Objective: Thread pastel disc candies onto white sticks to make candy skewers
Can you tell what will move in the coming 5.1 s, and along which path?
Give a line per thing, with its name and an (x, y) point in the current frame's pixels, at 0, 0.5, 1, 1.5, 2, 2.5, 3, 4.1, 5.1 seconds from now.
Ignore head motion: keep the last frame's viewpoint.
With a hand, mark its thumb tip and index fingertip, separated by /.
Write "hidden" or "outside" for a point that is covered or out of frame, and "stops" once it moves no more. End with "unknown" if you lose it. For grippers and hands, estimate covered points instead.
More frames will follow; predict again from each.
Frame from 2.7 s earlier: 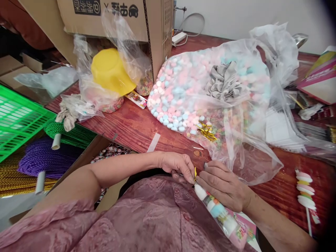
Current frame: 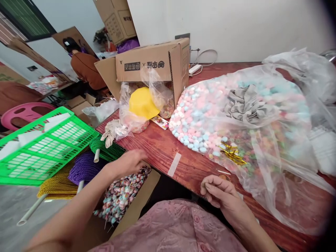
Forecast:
pink and white candy skewer: outside outside outside outside outside outside outside (204, 162) (238, 187)
clear printed candy sleeve: hidden (166, 120) (165, 123) (169, 118) (194, 162) (208, 174) (207, 173) hidden (208, 176)
left hand: (141, 160)/(146, 160) (162, 124)/(162, 126) (162, 121)/(159, 124) (173, 118)/(171, 122) (194, 164)/(195, 166) (207, 171)/(208, 174) (206, 170)/(207, 175) (205, 178)/(207, 178) (206, 178)/(204, 179)

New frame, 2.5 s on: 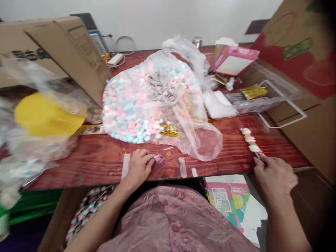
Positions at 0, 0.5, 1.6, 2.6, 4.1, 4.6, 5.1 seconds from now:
pink and white candy skewer: (250, 141) (232, 135) (142, 155) (173, 159) (165, 172) (152, 171) (153, 168)
clear printed candy sleeve: (156, 159) (155, 159) hidden (154, 162) (157, 171) (150, 168) (140, 154)
left hand: (153, 158)/(156, 159) (153, 158)/(156, 161) (154, 164)/(155, 164) (153, 165)/(151, 167) (158, 173)/(155, 171) (147, 170)/(154, 166) (153, 166)/(156, 166)
right hand: (256, 157)/(257, 158) (216, 160)/(215, 156) (155, 166)/(154, 164) (192, 167)/(187, 166) (191, 170)/(185, 171) (184, 169)/(173, 169) (179, 169)/(170, 168)

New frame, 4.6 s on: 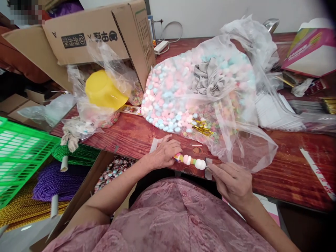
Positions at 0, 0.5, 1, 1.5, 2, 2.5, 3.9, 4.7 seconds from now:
pink and white candy skewer: (188, 160) (187, 157) (189, 156) (187, 157) (188, 158) (189, 148) (177, 138) (178, 134)
clear printed candy sleeve: (176, 157) (170, 141) (167, 138) (164, 139) (164, 144) (174, 140) (167, 123) (174, 130)
left hand: (173, 157)/(180, 157) (180, 156)/(183, 157) (182, 153)/(183, 152) (180, 152)/(181, 153) (181, 155)/(186, 154) (166, 144)/(164, 146) (183, 124)/(177, 133) (179, 128)/(184, 131)
right hand: (217, 170)/(205, 166) (213, 167)/(203, 164) (212, 166)/(208, 169) (211, 166)/(204, 168) (206, 163)/(199, 163) (206, 160)/(202, 160) (194, 157)/(186, 153) (189, 147)/(187, 154)

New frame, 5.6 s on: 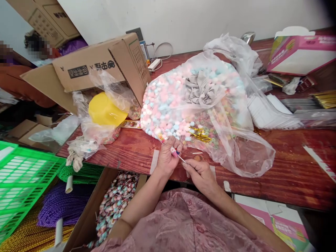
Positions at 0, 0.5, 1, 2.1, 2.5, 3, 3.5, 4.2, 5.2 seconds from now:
pink and white candy skewer: (171, 148) (168, 139) (169, 139) (179, 159) (183, 167) (186, 171) (189, 175) (180, 150) (180, 127)
clear printed candy sleeve: (170, 147) (168, 138) (169, 138) (179, 159) (183, 167) (186, 171) (189, 175) (181, 148) (179, 125)
left hand: (176, 134)/(171, 145) (184, 139)/(184, 152) (187, 148)/(185, 160) (189, 172)/(184, 175) (185, 172)/(179, 176) (185, 174)/(181, 181) (186, 179)/(180, 185) (173, 162)/(172, 171) (184, 143)/(184, 144)
right hand: (185, 163)/(187, 174) (184, 160)/(186, 172) (189, 164)/(184, 161) (191, 168)/(190, 169) (191, 165)/(183, 165) (189, 168)/(193, 174) (191, 174)/(188, 174) (202, 130)/(198, 133) (214, 121)/(209, 119)

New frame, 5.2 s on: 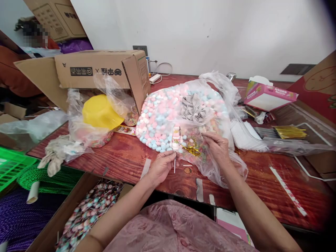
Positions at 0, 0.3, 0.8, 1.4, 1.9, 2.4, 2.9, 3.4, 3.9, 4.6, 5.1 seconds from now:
pink and white candy skewer: (176, 139) (188, 137) (201, 149) (192, 149) (189, 151) (190, 152) (210, 167) (215, 191) (217, 242) (192, 172) (192, 160)
clear printed candy sleeve: (176, 137) (188, 135) (202, 147) (193, 147) (189, 150) (191, 151) (212, 166) (219, 193) (223, 249) (192, 172) (192, 158)
gold twist tie: (202, 134) (197, 147) (193, 164) (184, 164) (177, 160) (181, 165) (193, 166) (192, 176) (194, 197) hidden hidden
left hand: (179, 154)/(178, 155) (191, 154)/(191, 156) (195, 165)/(193, 170) (184, 163)/(181, 172) (182, 166)/(180, 173) (180, 164)/(179, 173) (193, 171)/(186, 180) (194, 187)/(186, 189) (193, 219)/(185, 214) (188, 164)/(188, 172) (212, 227)/(223, 226)
right hand: (205, 138)/(201, 135) (202, 150)/(198, 149) (201, 158)/(195, 158) (191, 169)/(185, 165) (185, 167)/(177, 163) (188, 172)/(186, 166) (190, 176)/(193, 171) unknown

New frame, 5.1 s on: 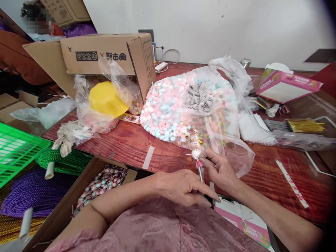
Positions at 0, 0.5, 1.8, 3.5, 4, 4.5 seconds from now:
pink and white candy skewer: (195, 147) (209, 195) (189, 174) hidden hidden hidden
clear printed candy sleeve: (195, 145) (209, 200) (190, 176) hidden hidden hidden
right hand: (203, 159)/(204, 166) (210, 170)/(211, 179) (185, 162)/(188, 167) (265, 157)/(257, 159) (254, 160)/(251, 158) (252, 162)/(254, 158)

